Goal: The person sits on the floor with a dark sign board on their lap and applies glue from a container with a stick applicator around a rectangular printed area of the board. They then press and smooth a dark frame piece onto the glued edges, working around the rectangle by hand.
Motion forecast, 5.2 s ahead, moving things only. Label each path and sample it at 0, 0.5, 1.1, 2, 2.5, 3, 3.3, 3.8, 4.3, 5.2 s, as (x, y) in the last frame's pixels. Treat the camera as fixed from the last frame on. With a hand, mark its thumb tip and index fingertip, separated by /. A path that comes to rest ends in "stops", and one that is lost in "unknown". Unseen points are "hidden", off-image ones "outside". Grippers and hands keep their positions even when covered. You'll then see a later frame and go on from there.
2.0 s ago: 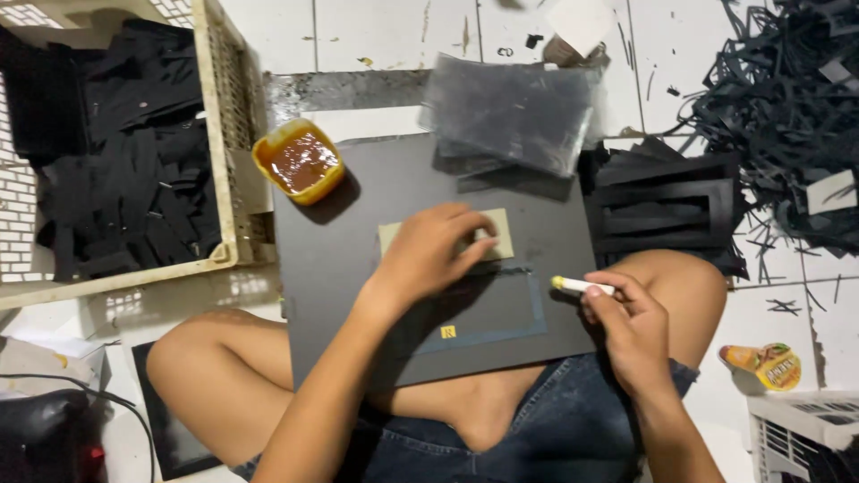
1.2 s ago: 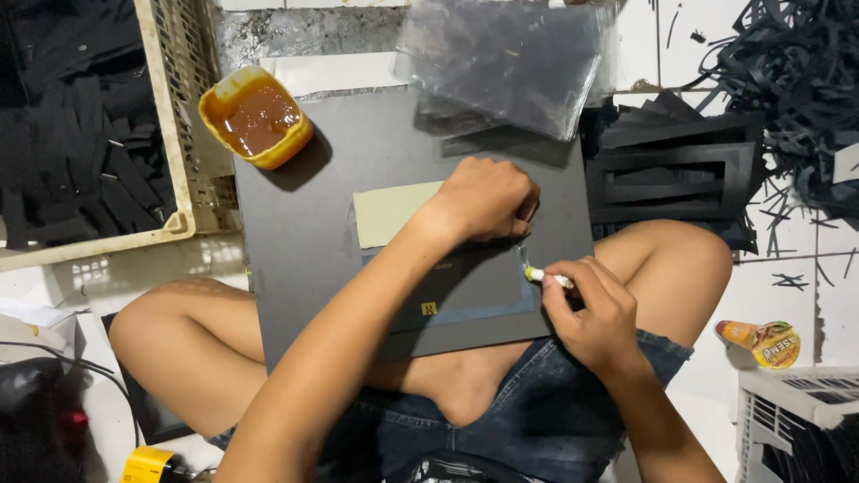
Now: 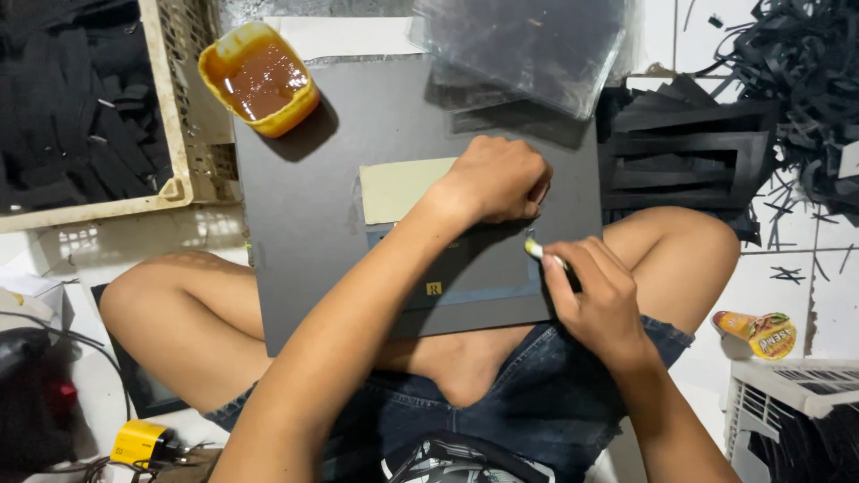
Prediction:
white glue applicator stick: (548, 256) (546, 281) (545, 266) (555, 307) (540, 274) (556, 283) (549, 268) (550, 279) (594, 333) (593, 317)
left hand: (530, 210)/(522, 202) (531, 211)/(522, 204) (530, 209)/(521, 205) (529, 208)/(520, 202) (528, 208)/(519, 202) (528, 210)/(517, 203) (528, 209)/(520, 205) (532, 209)/(521, 202) (529, 201)/(523, 196) (522, 197)/(543, 198)
right hand: (545, 265)/(543, 265) (542, 275)/(539, 275) (542, 260)/(540, 260) (556, 296)/(551, 301) (543, 279)/(536, 272) (555, 282)/(552, 276) (546, 264)/(546, 260) (547, 272)/(545, 273) (610, 339)/(600, 329) (610, 321)/(601, 311)

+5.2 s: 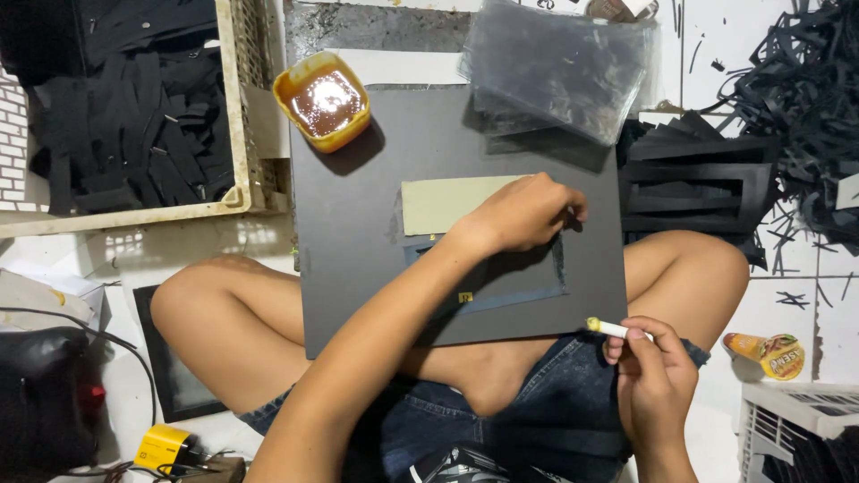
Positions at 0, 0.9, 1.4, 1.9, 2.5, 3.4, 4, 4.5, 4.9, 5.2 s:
white glue applicator stick: (619, 330) (549, 264) (327, 106) (367, 117) (493, 231) (432, 253) (434, 265) (429, 262) (429, 296) (421, 269)
left hand: (554, 218)/(572, 219) (386, 229)/(385, 216) (408, 252)/(391, 240) (407, 246)/(391, 234) (394, 235)/(381, 229) (407, 240)/(385, 228) stops
right hand: (635, 334)/(626, 324) (563, 273)/(556, 257) (318, 104)/(328, 98) (369, 106)/(374, 106) (512, 206)/(497, 226) (440, 241)/(436, 245) (441, 259)/(438, 262) (433, 257)/(432, 259) (431, 288)/(431, 293) (424, 266)/(424, 268)

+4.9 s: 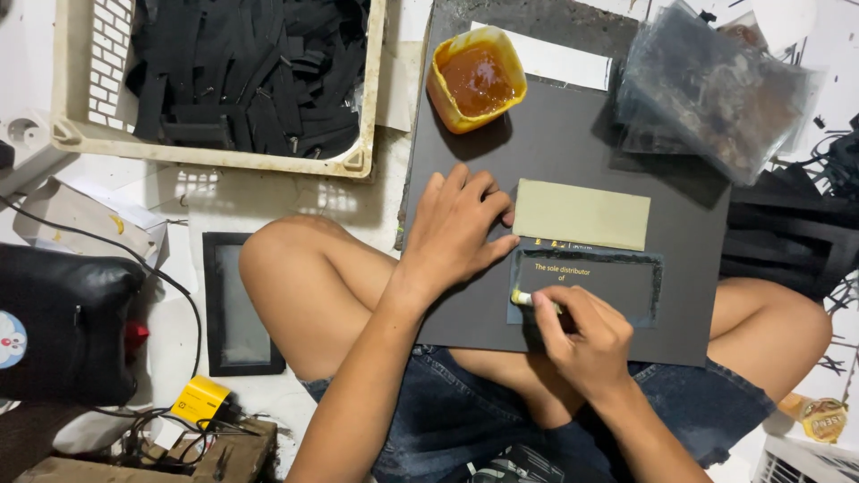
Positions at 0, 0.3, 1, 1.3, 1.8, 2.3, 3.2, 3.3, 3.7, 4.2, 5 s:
white glue applicator stick: (536, 299) (537, 272) (528, 306) (547, 306) (546, 276) (527, 323) (532, 299) (532, 301) (524, 328) (539, 317) (526, 320)
right hand: (538, 292)/(539, 297) (540, 269)/(541, 271) (531, 306)/(530, 308) (552, 302)/(554, 299) (548, 278)/(549, 271) (529, 325)/(530, 319) (535, 307)/(529, 297) (536, 309)/(529, 304) (531, 346)/(525, 334) (542, 322)/(542, 310) (528, 343)/(528, 326)

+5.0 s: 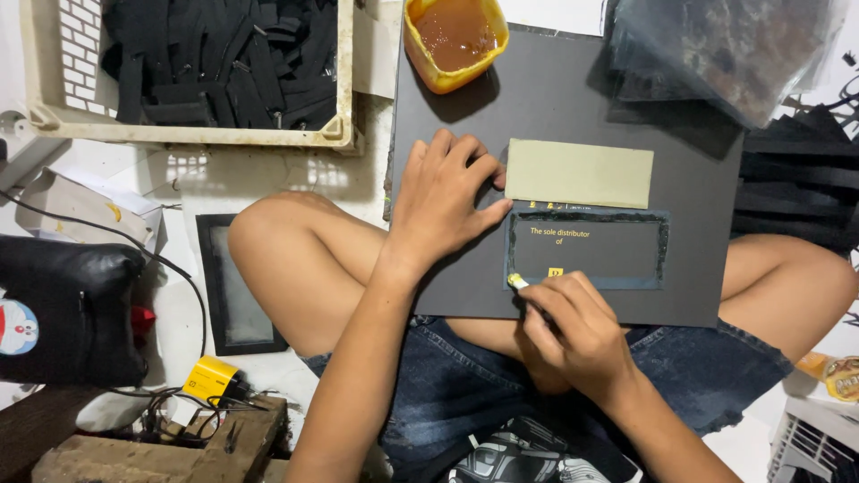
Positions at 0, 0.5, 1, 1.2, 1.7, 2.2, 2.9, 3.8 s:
white glue applicator stick: (525, 287) (563, 324) (653, 328) (646, 256) (491, 10) (518, 59) (595, 276) (538, 285)
left hand: (503, 196)/(491, 182) (503, 197)/(493, 182) (503, 197)/(496, 182) (500, 190)/(494, 178) (501, 206)/(491, 189) (495, 202)/(488, 187) (499, 258)/(495, 199) (498, 270)/(487, 209)
right hand: (529, 312)/(527, 293) (565, 331)/(562, 321) (671, 335)/(669, 315) (661, 268)/(661, 248) (481, 6)/outside (517, 59)/(521, 53) (602, 290)/(603, 267) (538, 296)/(540, 286)

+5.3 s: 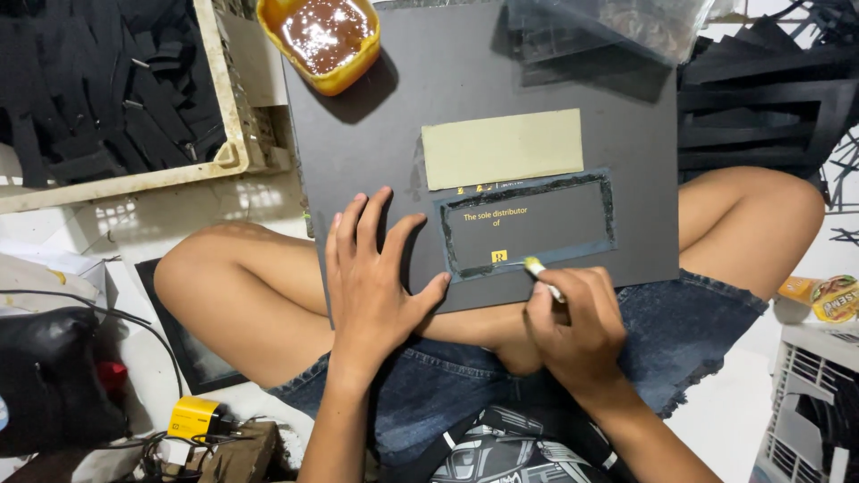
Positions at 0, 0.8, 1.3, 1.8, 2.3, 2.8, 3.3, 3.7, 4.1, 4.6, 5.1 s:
white glue applicator stick: (544, 276) (545, 267) (524, 282) (516, 273) (510, 273) (518, 274) (542, 275) (535, 272) (587, 262) (644, 220) (490, 134)
left hand: (442, 276)/(417, 218) (444, 276)/(419, 217) (444, 276)/(419, 217) (445, 275)/(420, 217) (445, 276)/(420, 217) (445, 277)/(419, 218) (446, 277)/(421, 218) (445, 276)/(422, 219) (445, 276)/(422, 219) (443, 279)/(424, 223) (414, 261)/(408, 221)
right hand: (545, 288)/(546, 274) (550, 290)/(544, 272) (525, 293)/(529, 272) (521, 287)/(519, 296) (516, 301)/(509, 282) (528, 300)/(518, 284) (545, 287)/(540, 273) (539, 300)/(526, 283) (593, 288)/(582, 270) (662, 232)/(660, 219) (503, 144)/(502, 129)

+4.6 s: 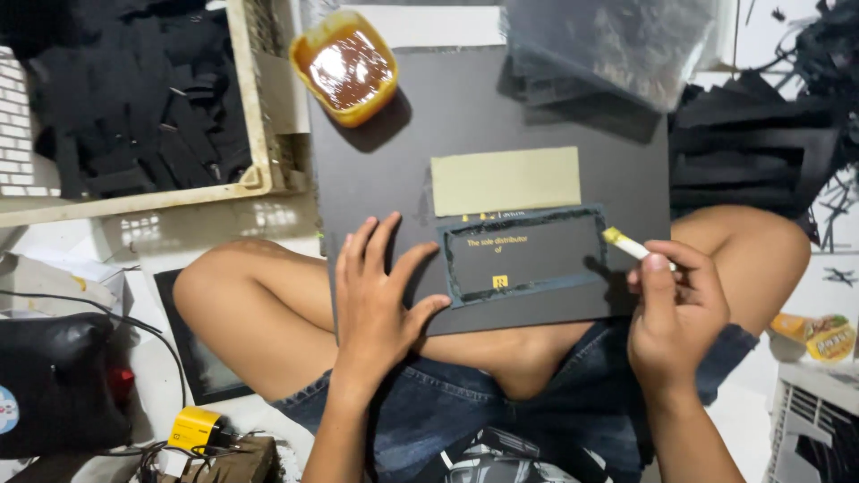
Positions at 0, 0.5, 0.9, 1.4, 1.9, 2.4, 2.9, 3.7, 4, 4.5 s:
white glue applicator stick: (638, 250) (496, 167) (362, 66) (427, 77) (618, 248) (603, 306) (590, 301) (597, 296) (593, 295) (618, 290)
left hand: (448, 299)/(431, 245) (422, 281)/(417, 243) (413, 264)/(417, 234) (411, 263)/(415, 230) (428, 266)/(428, 228) (450, 298)/(437, 225) (458, 299)/(441, 225) stops
right hand: (654, 261)/(653, 249) (508, 176)/(507, 163) (369, 69)/(367, 51) (436, 50)/(443, 57) (655, 230)/(630, 239) (611, 315)/(610, 302) (592, 307)/(599, 299) (597, 315)/(606, 303) (598, 313)/(606, 301) (621, 310)/(626, 297)

